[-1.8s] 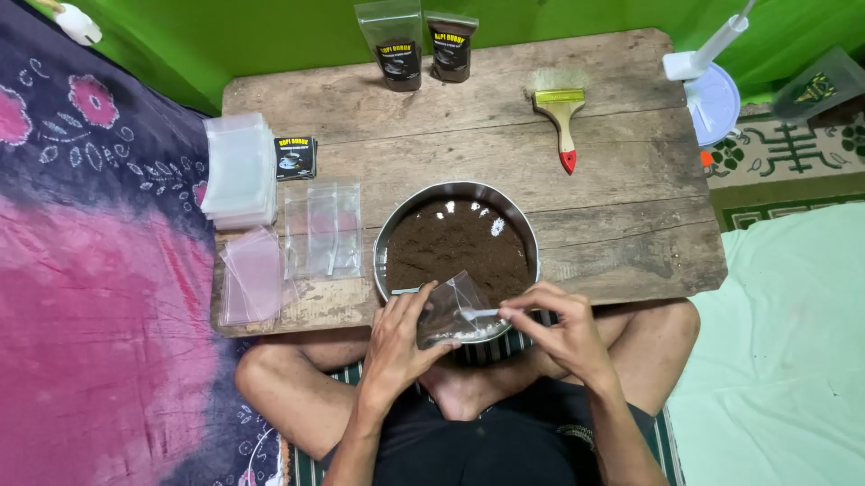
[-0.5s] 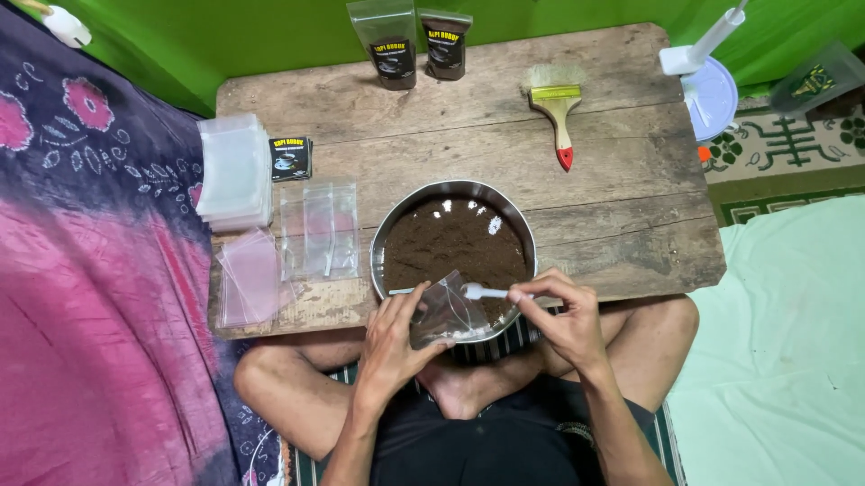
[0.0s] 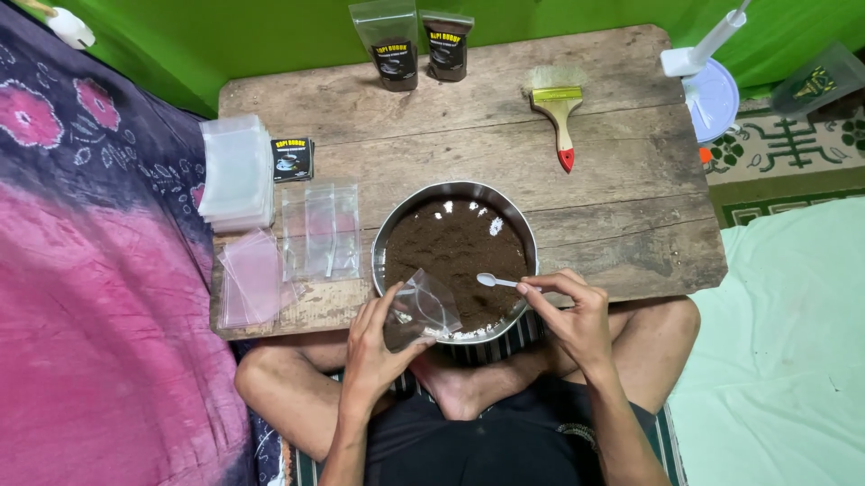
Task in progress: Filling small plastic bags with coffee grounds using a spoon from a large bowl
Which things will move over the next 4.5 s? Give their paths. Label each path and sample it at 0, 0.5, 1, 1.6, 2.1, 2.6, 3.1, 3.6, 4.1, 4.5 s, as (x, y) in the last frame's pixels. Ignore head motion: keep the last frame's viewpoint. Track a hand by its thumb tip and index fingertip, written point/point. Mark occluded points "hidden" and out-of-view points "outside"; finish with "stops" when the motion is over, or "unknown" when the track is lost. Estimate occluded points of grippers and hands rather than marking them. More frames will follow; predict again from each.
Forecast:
small white plastic spoon: (506, 282) (482, 286) (475, 275) (477, 275) (474, 273) (468, 282) (477, 284) (480, 288) (480, 286) (466, 290)
right hand: (522, 292)/(520, 286) (473, 290)/(474, 282) (476, 275)/(476, 269) (475, 277)/(475, 270) (478, 276)/(475, 266) (476, 289)/(471, 280) (484, 290)/(481, 280) (486, 287)/(481, 284) (490, 286)/(485, 282) (475, 293)/(471, 290)

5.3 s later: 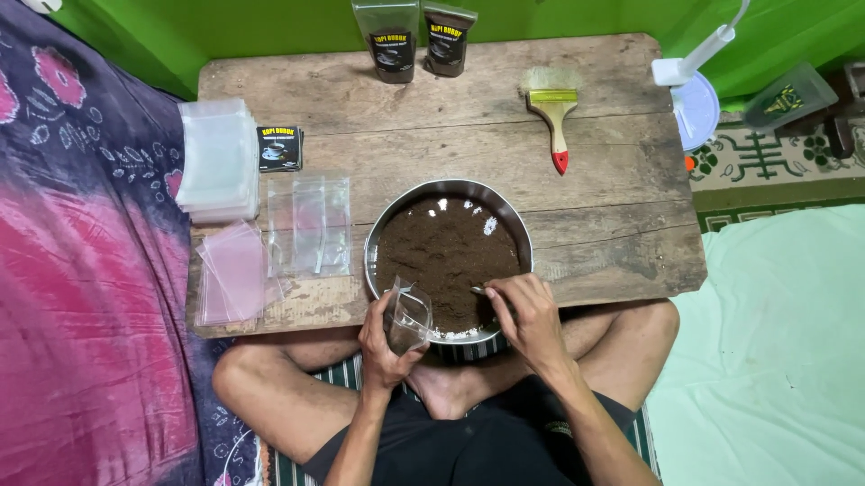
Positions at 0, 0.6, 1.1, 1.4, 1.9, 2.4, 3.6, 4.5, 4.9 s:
small white plastic spoon: (482, 292) (484, 284) (478, 294) (477, 295) (476, 292) (472, 287) (460, 292) (479, 295) (487, 285)
right hand: (489, 290)/(487, 286) (492, 282)/(488, 281) (485, 296)/(483, 288) (484, 295)/(480, 289) (485, 295)/(482, 288) (479, 293)/(477, 285) (465, 297)/(463, 289) (484, 296)/(483, 289) (493, 287)/(490, 279)

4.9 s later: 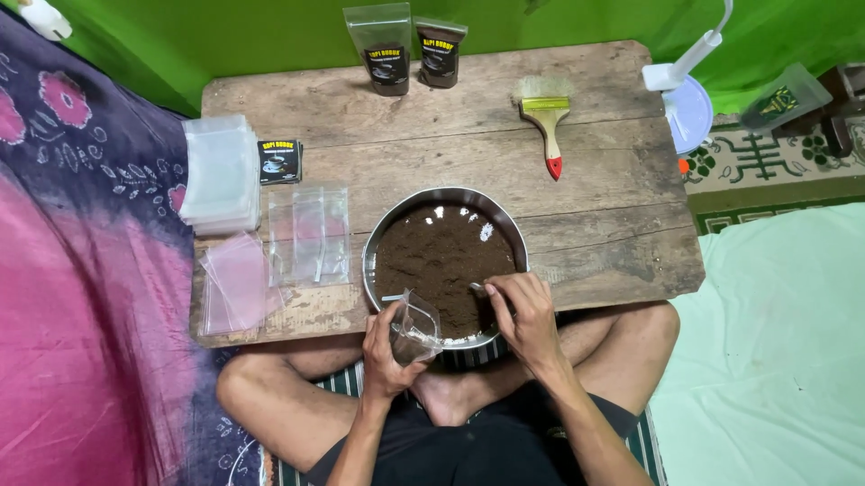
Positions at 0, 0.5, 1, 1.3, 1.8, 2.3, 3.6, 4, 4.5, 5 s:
small white plastic spoon: (482, 288) (466, 290) (462, 295) (466, 298) (480, 297) (474, 288) (476, 282) (473, 294) stops
right hand: (488, 290)/(485, 282) (473, 294)/(470, 287) (470, 299)/(465, 296) (474, 300)/(469, 298) (484, 294)/(481, 292) (479, 289)/(477, 286) (482, 288)/(479, 281) (482, 297)/(477, 295) stops

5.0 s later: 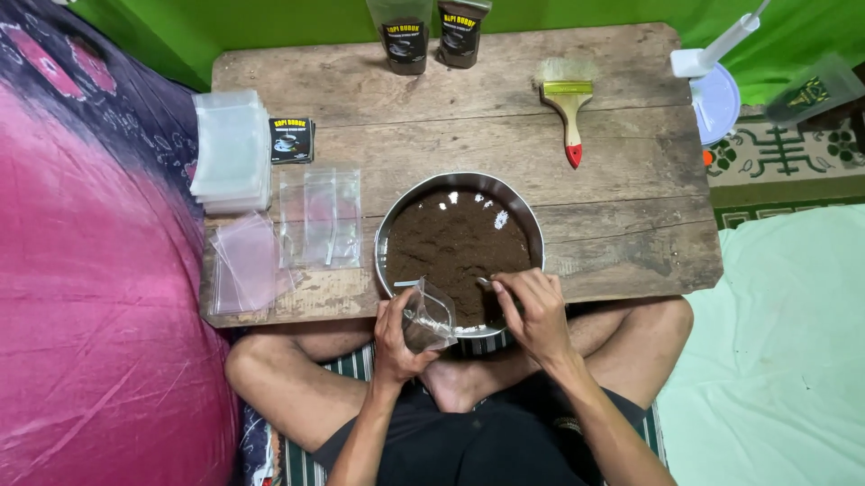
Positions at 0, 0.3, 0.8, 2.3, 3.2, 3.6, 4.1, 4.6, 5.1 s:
small white plastic spoon: (489, 282) (516, 270) (504, 279) (476, 279) (474, 283) (477, 286) (477, 279) stops
right hand: (496, 284)/(493, 280) (527, 269)/(521, 261) (512, 276)/(506, 271) (485, 284)/(479, 279) (483, 288)/(478, 285) (486, 293)/(483, 290) (483, 280)/(480, 277) (489, 282)/(484, 280) (480, 282)/(478, 279)

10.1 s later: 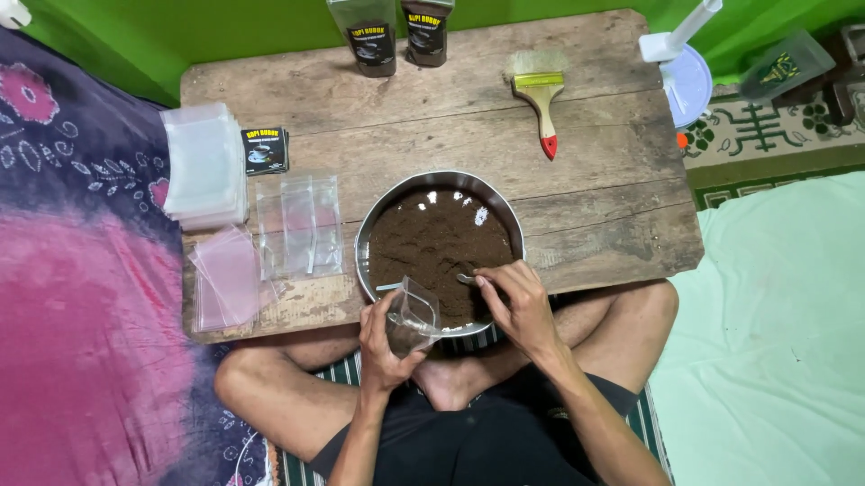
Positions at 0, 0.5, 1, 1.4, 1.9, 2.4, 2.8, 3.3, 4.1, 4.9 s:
clear plastic bag with coffee grounds: (412, 319) (350, 329) (363, 328) (348, 323) (354, 334) (354, 330) (352, 323) (348, 327) (396, 311) (392, 302)
small white plastic spoon: (473, 278) (467, 283) (457, 280) (453, 276) (454, 272) (441, 277) (427, 281) (432, 282) (475, 269) (473, 277)
left hand: (427, 359)/(399, 291) (378, 347)/(346, 287) (396, 329)/(354, 287) (380, 334)/(341, 289) (383, 335)/(343, 291) (384, 337)/(342, 289) (378, 329)/(341, 291) (377, 352)/(333, 293) (415, 340)/(373, 287) (414, 330)/(367, 285)
right hand: (480, 279)/(474, 274) (477, 280)/(471, 278) (469, 275)/(461, 274) (462, 273)/(457, 273) (464, 268)/(460, 269) (453, 274)/(448, 274) (437, 276)/(433, 277) (443, 278)/(439, 278) (492, 262)/(485, 259) (488, 274)/(483, 270)

